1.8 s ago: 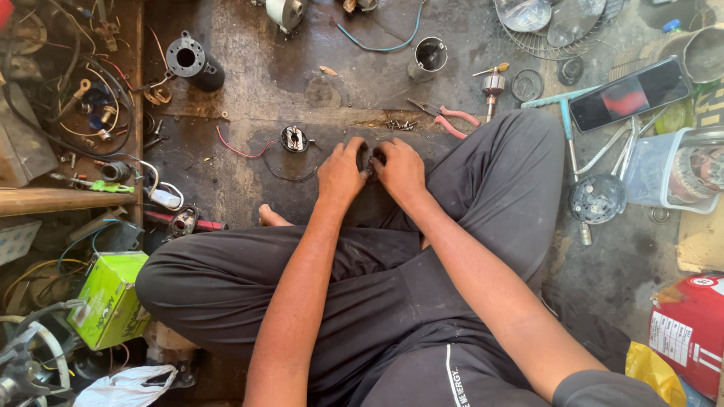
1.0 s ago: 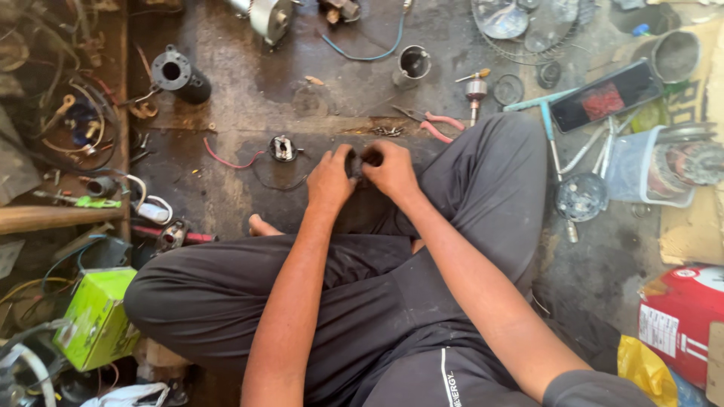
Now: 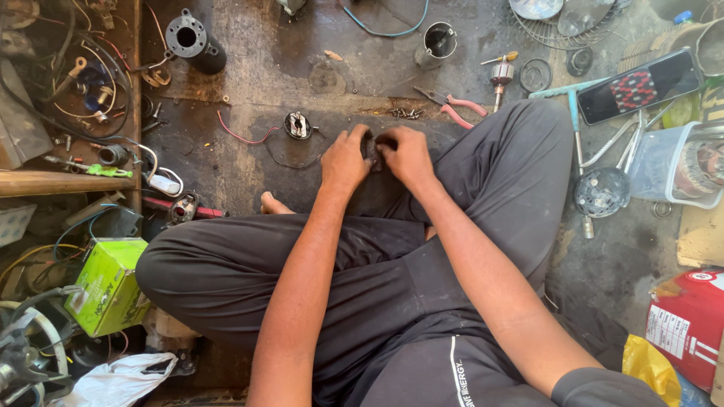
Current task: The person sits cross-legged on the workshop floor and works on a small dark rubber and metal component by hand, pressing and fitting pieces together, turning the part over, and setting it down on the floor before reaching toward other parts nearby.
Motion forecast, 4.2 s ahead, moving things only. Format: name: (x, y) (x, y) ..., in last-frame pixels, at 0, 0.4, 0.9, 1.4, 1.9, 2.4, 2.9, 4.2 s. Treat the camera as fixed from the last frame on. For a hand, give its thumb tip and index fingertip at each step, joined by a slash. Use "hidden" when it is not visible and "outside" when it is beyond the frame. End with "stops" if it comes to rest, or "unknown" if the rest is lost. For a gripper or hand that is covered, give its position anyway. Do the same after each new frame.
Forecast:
small dark carbon brush: hidden (382, 127) (378, 128) (380, 126) (389, 123) (398, 120) (407, 116) hidden
left hand: (371, 161)/(364, 129) (378, 133)/(376, 129) (374, 130)/(375, 132) (376, 129)/(373, 126) (369, 164)/(368, 132) (371, 169)/(365, 130) (374, 169)/(364, 130) (367, 170)/(363, 131)
right hand: (381, 144)/(379, 136) (391, 126)/(385, 124) (386, 129)/(381, 124) (389, 126)/(385, 125) (383, 148)/(378, 137) (383, 146)/(378, 137) (417, 115)/(410, 115) (381, 155)/(379, 146)

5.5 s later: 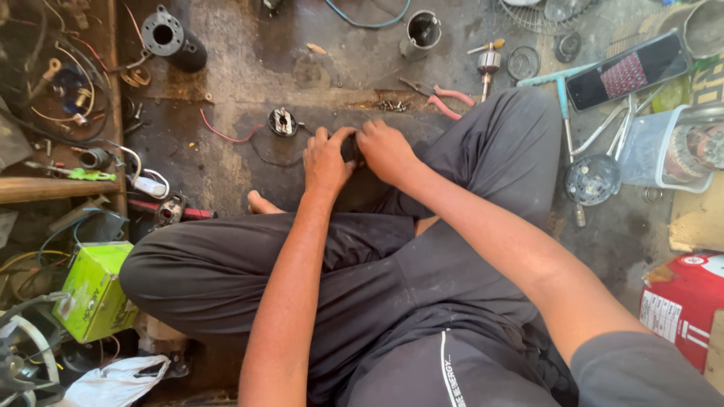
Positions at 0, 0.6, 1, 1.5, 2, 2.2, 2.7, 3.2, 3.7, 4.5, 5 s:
right hand: (367, 155)/(364, 141) (377, 164)/(372, 157) (374, 163)/(370, 153) (366, 159)/(364, 149) (367, 147)/(364, 139) (366, 155)/(363, 146) (367, 164)/(364, 158) (363, 162)/(360, 153) (360, 159)/(359, 148) (364, 152)/(361, 143) (373, 159)/(369, 150)

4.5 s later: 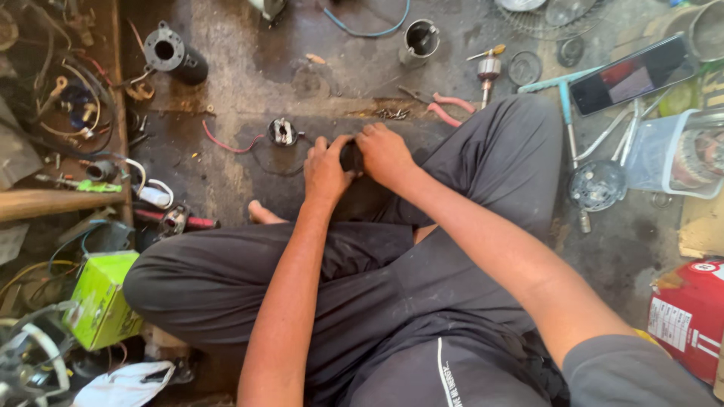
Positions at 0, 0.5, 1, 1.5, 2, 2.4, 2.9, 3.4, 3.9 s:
left hand: (356, 173)/(350, 139) (357, 174)/(355, 140) (362, 169)/(356, 138) (363, 172)/(358, 138) (355, 169)/(356, 138) (354, 169)/(352, 133) (353, 168)/(350, 131) (357, 169)/(352, 132) (364, 143)/(355, 117)
right hand: (366, 158)/(363, 148) (375, 164)/(371, 155) (376, 153)/(371, 145) (379, 154)/(379, 149) (376, 162)/(369, 154) (369, 156)/(367, 151) (367, 158)/(365, 151) (369, 159)/(369, 152) (399, 123)/(392, 124)

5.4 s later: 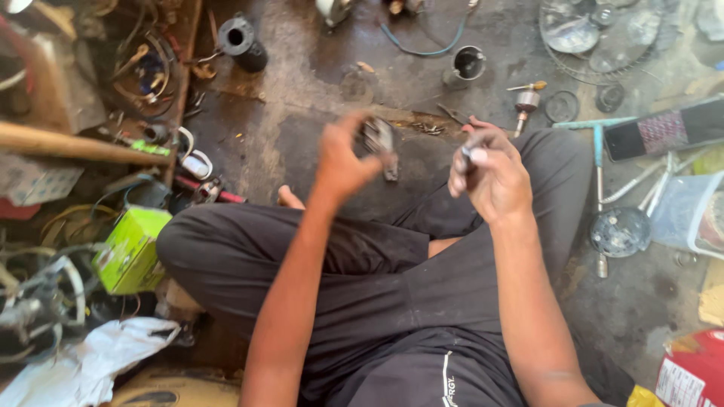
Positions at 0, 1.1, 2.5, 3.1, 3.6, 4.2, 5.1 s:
round black brush holder with red and black wires: (374, 138) (449, 216) stops
small dark carbon brush: (468, 155) (461, 219) (458, 220) stops
left hand: (388, 161)/(369, 118) (444, 236)/(452, 198) (450, 241)/(451, 208) (446, 240)/(453, 205) (444, 240)/(453, 208) (444, 240)/(447, 206) (447, 239)/(453, 208)
right hand: (480, 153)/(476, 147) (462, 225)/(463, 219) (464, 225)/(466, 218) (460, 226)/(463, 219) (459, 227)/(461, 217) (456, 228)/(459, 222) (458, 228)/(461, 216)

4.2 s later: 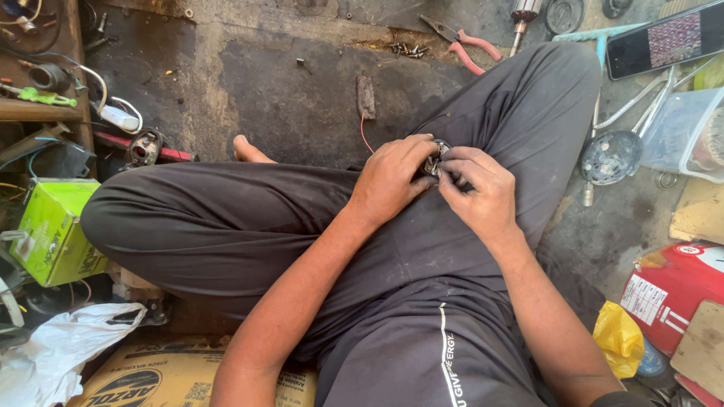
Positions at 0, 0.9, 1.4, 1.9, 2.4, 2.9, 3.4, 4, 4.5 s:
round black brush holder with red and black wires: (436, 159) (439, 157) (441, 157) (440, 158) (441, 155) (439, 156) (438, 157) (439, 156) (256, 35)
small dark carbon brush: (439, 165) (443, 166) (442, 165) (446, 162) (449, 157) (445, 159) (444, 159) (456, 153) (454, 120)
left hand: (430, 183)/(434, 147) (434, 182)/(440, 149) (433, 182)/(440, 148) (436, 183)/(442, 147) (437, 186)/(440, 152) (435, 182)/(436, 149) (437, 182)/(438, 149) (439, 181)/(440, 145) (276, 57)/(245, 11)
right hand: (444, 171)/(447, 164) (446, 170)/(450, 157) (448, 168)/(449, 158) (451, 165)/(453, 156) (453, 157)/(456, 152) (448, 161)/(452, 154) (448, 162)/(449, 155) (459, 155)/(462, 149) (470, 119)/(472, 110)

